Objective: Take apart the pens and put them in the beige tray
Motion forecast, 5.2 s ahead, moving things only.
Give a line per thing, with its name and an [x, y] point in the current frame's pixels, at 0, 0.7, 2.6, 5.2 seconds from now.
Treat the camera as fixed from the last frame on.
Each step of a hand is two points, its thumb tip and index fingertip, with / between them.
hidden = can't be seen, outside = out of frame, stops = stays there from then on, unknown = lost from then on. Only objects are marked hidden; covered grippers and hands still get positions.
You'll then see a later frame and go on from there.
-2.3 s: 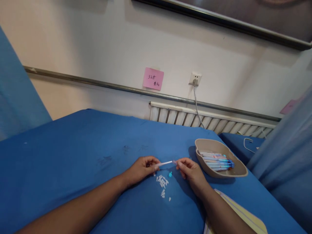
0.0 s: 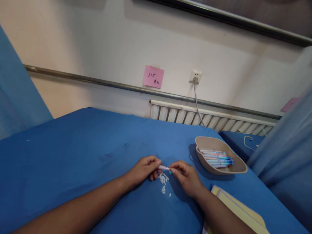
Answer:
right hand: [172, 170]/[169, 170] [172, 169]/[169, 170] [117, 202]/[113, 199] [215, 160]/[242, 145]

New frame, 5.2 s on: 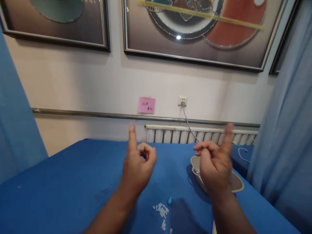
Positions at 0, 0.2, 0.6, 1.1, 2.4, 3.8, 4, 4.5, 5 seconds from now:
beige tray: [230, 181] [230, 181] [230, 181] [230, 181] [216, 175] [167, 166] [169, 166] [166, 167] [162, 165]
bunch of pens: [222, 179] [222, 179] [222, 179] [222, 179] [215, 179] [156, 177] [158, 178] [150, 190] [145, 201]
left hand: [154, 152]/[130, 128] [150, 146]/[129, 124] [154, 148]/[135, 125] [157, 151]/[140, 126] [152, 197]/[158, 189] [148, 175]/[152, 171] [150, 175]/[151, 166] [145, 172]/[146, 164] [141, 170]/[142, 163]
right hand: [211, 183]/[228, 166] [198, 147]/[209, 126] [198, 149]/[209, 128] [197, 150]/[209, 129] [220, 184]/[221, 182] [165, 181]/[164, 166] [163, 179]/[165, 162] [153, 191]/[157, 173] [150, 198]/[152, 182]

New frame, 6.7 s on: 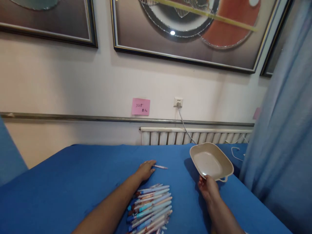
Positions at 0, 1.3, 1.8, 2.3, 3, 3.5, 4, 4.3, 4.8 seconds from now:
beige tray: [211, 162] [209, 174] stops
patterned white pen: hidden [154, 190] [153, 186] [152, 181] [151, 180] [152, 181] [152, 181] [150, 179] [148, 180]
left hand: [154, 170]/[157, 164] [150, 187]/[154, 185] [142, 186]/[145, 180] [148, 181]/[150, 185] [148, 183]/[149, 177] [149, 186]/[152, 183] [148, 187]/[151, 177] [145, 180]/[147, 183] [143, 182]/[145, 181]
right hand: [202, 176]/[203, 175] [164, 192]/[165, 190] [164, 188]/[165, 188] [159, 180]/[161, 185] [161, 178]/[161, 183] [160, 179]/[162, 182] [160, 181]/[161, 181] [160, 181]/[161, 181] [164, 180]/[163, 180]

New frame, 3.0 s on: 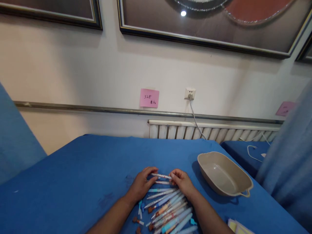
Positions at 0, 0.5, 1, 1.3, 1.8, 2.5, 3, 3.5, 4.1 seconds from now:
patterned white pen: [163, 183] [163, 183] [163, 183] [163, 183] [163, 183] [161, 184] [161, 178] stops
left hand: [157, 177]/[159, 171] [158, 180]/[161, 178] [157, 181]/[160, 171] [154, 174]/[156, 176] [152, 175]/[154, 174] [158, 186]/[160, 181] [159, 179]/[160, 177] [157, 177]/[158, 179] [158, 177]/[158, 173]
right hand: [171, 173]/[170, 178] [170, 174]/[171, 176] [169, 176]/[170, 176] [169, 175]/[170, 175] [173, 174]/[173, 174] [167, 187]/[167, 185] [168, 177]/[166, 178] stops

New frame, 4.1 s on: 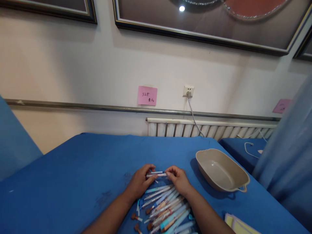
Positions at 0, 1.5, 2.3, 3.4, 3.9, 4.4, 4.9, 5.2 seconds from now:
left hand: [156, 174]/[156, 171] [158, 177]/[160, 177] [159, 179]/[159, 179] [157, 177]/[159, 178] [153, 181]/[154, 177] [151, 182]/[151, 177] [156, 180]/[153, 176] [153, 175]/[154, 176]
right hand: [167, 173]/[166, 175] [166, 175]/[164, 174] [165, 175]/[164, 175] [167, 176]/[165, 174] [172, 177]/[170, 171] [174, 178]/[172, 172] [174, 169]/[173, 165] [168, 184]/[165, 180]

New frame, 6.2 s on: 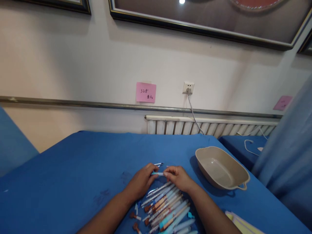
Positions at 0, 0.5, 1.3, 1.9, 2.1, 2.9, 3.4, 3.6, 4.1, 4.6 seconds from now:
light blue pen: [159, 174] [160, 175] [158, 173] [158, 178] [156, 182] [157, 177] [160, 176] hidden hidden hidden
slim white pen: hidden hidden [159, 188] [159, 188] [159, 188] [159, 188] [159, 183] [159, 178] [159, 178] [163, 176]
translucent pen cap: hidden hidden [172, 168] [170, 170] [168, 172] [165, 172] [165, 172] hidden hidden hidden
left hand: [158, 175]/[159, 174] [158, 176]/[158, 177] [155, 176]/[154, 179] [156, 173]/[152, 180] [152, 177]/[147, 181] [152, 178]/[156, 174] [156, 185]/[156, 185] [158, 181]/[158, 178] [162, 181]/[160, 177] [159, 178]/[159, 179]
right hand: [164, 173]/[163, 177] [164, 176]/[163, 176] [172, 169]/[172, 169] [170, 171]/[169, 171] [168, 174]/[168, 174] [168, 180]/[165, 179] [166, 182]/[164, 181] [165, 180]/[164, 181] [164, 181]/[162, 178] [166, 179]/[164, 178]

